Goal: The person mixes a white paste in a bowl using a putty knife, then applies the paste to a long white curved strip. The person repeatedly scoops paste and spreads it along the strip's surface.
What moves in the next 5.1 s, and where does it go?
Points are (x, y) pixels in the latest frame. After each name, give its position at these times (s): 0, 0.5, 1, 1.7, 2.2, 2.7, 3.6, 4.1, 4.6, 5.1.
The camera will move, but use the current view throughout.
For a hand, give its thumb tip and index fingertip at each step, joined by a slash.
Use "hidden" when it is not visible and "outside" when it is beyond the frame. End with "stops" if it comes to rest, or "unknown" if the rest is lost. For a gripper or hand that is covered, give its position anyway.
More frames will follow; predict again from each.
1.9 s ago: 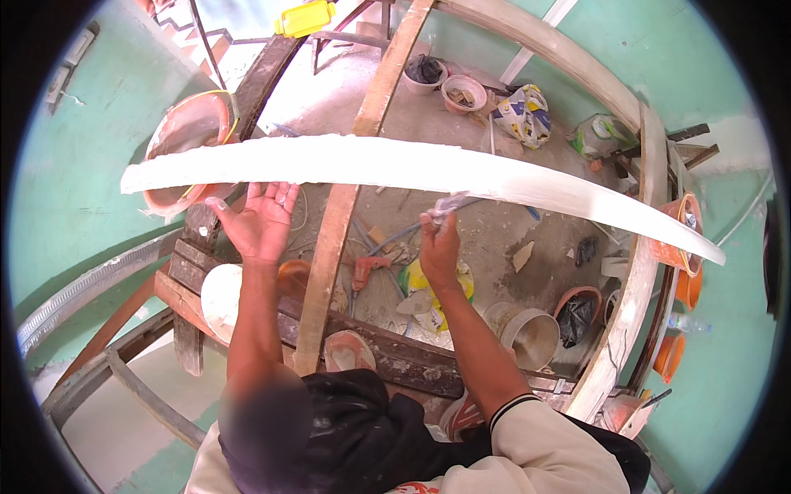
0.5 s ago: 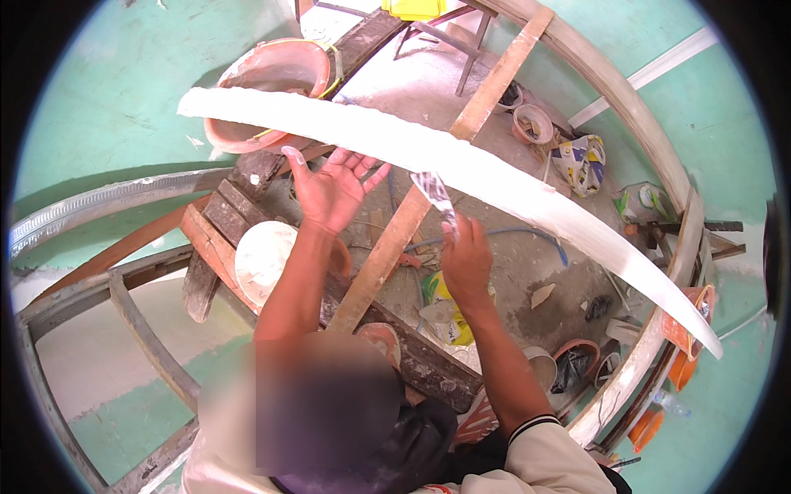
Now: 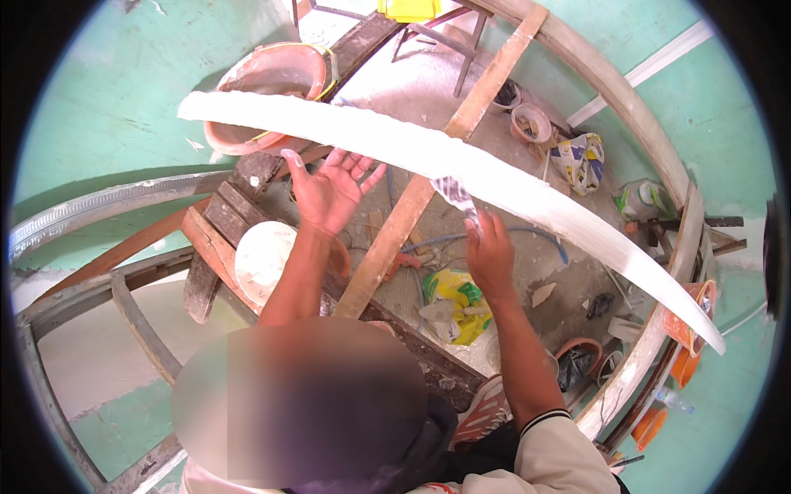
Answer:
metal putty knife: (460, 200) (506, 222) (433, 260) (579, 364) (642, 395) (649, 379) (646, 367) (586, 283) (539, 167) (536, 180)
white bowl of paste: (267, 262) (267, 262) (276, 262) (300, 261) (632, 353) (650, 375) (637, 351) (640, 370) stops
left hand: (281, 150)/(359, 134) (290, 156)/(358, 142) (246, 294)/(255, 295) (290, 268)/(296, 252) (619, 334)/(609, 302) (637, 374)/(638, 352) (625, 352)/(622, 344) (562, 265)/(560, 253) (594, 248)/(591, 238) (593, 247)/(590, 237)
right hand: (469, 230)/(478, 216) (510, 246)/(514, 237) (447, 281)/(450, 265) (591, 387)/(591, 375) (638, 415)/(647, 406) (646, 390)/(648, 389) (644, 387)/(641, 382) (591, 279)/(587, 272) (554, 218)/(537, 197) (557, 218)/(540, 205)

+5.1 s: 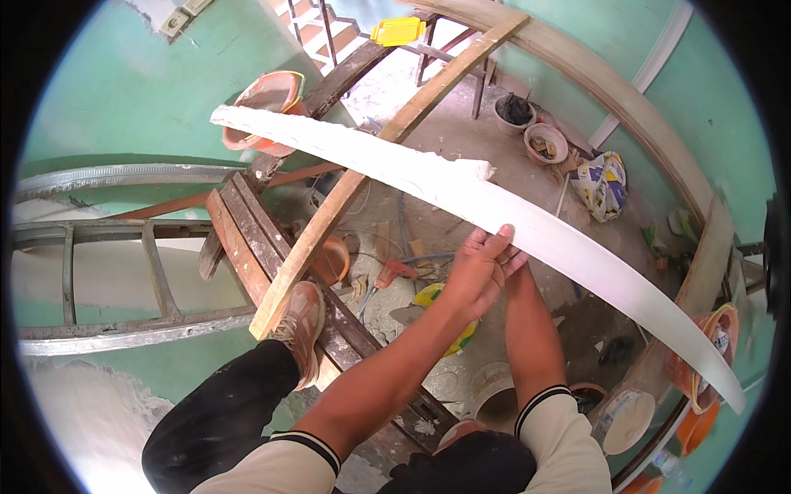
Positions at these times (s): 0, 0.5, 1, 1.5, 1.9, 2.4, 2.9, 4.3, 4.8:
metal putty knife: (475, 172) (497, 186) (517, 200) (590, 241) hidden hidden hidden (622, 414) (634, 417)
left hand: (507, 228)/(510, 219) (505, 228)/(507, 216) (498, 225)/(499, 213) (492, 223)/(489, 209) (499, 224)/(498, 211) (501, 224)/(500, 211) (500, 223)/(498, 212) (619, 400)/(607, 390) (618, 386)/(606, 382)

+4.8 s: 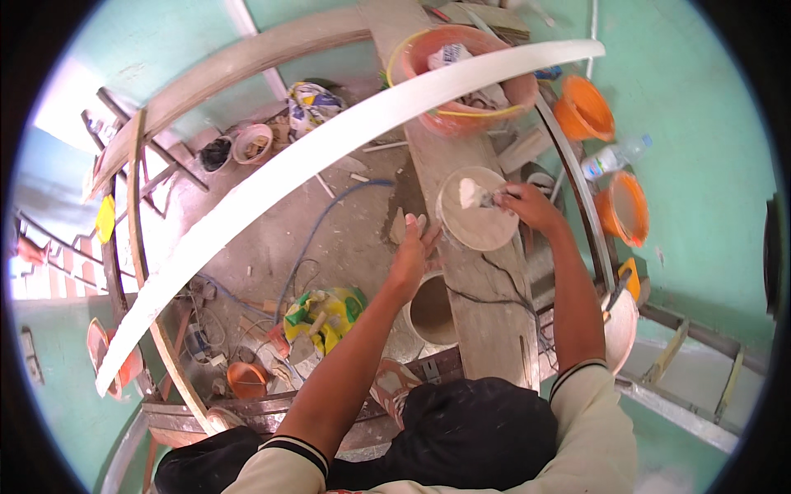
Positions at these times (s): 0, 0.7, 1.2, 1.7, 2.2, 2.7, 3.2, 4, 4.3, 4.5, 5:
metal putty knife: (486, 198) (274, 162) (266, 172) (321, 141) (312, 141) (358, 122) (380, 104) (493, 222) (470, 212) (478, 203) (447, 159)
left hand: (405, 214)/(420, 217) (220, 237)/(226, 231) (220, 238)/(225, 231) (221, 239)/(224, 231) (219, 242)/(222, 235) (222, 238)/(225, 232) (218, 241)/(221, 236) (413, 223)/(430, 224) (418, 222)/(428, 224) (419, 220)/(430, 226) (299, 231)/(310, 222)
right hand: (496, 200)/(497, 206) (293, 189)/(288, 184) (266, 189)/(258, 192) (325, 166)/(318, 155) (319, 162)/(311, 154) (362, 146)/(356, 131) (363, 130)/(359, 118) (513, 214)/(513, 209) (489, 206)/(492, 200) (496, 204)/(498, 205) (433, 189)/(437, 176)

